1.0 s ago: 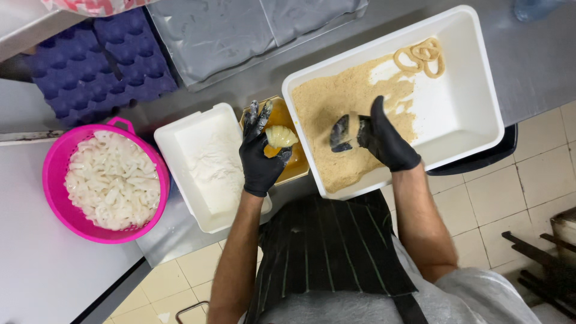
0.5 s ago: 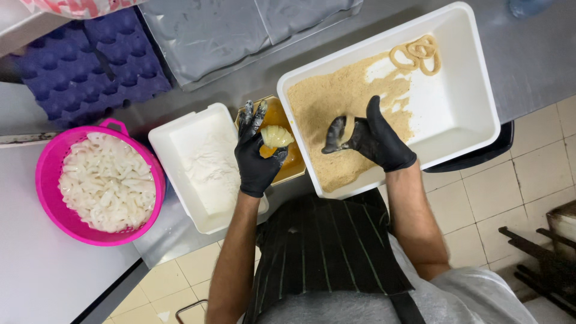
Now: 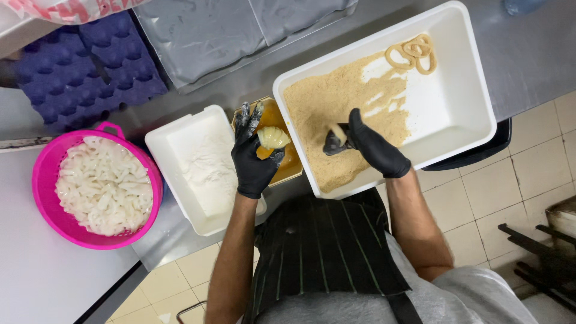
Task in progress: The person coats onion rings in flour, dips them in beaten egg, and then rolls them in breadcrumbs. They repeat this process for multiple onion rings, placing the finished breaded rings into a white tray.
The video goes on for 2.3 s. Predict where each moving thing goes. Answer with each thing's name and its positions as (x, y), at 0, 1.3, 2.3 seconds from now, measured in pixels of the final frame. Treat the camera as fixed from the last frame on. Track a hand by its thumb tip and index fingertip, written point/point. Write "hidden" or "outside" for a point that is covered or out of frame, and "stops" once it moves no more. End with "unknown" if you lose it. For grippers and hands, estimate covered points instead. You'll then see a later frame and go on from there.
bunch of egg-coated rings: (273, 138) (271, 137) (259, 131)
breaded ring: (337, 133) (346, 129) (393, 72)
left hand: (287, 147)/(274, 135) (283, 143)/(270, 131) (250, 140)/(244, 127)
right hand: (330, 128)/(320, 131) (345, 131)/(334, 116) (317, 166)/(323, 139)

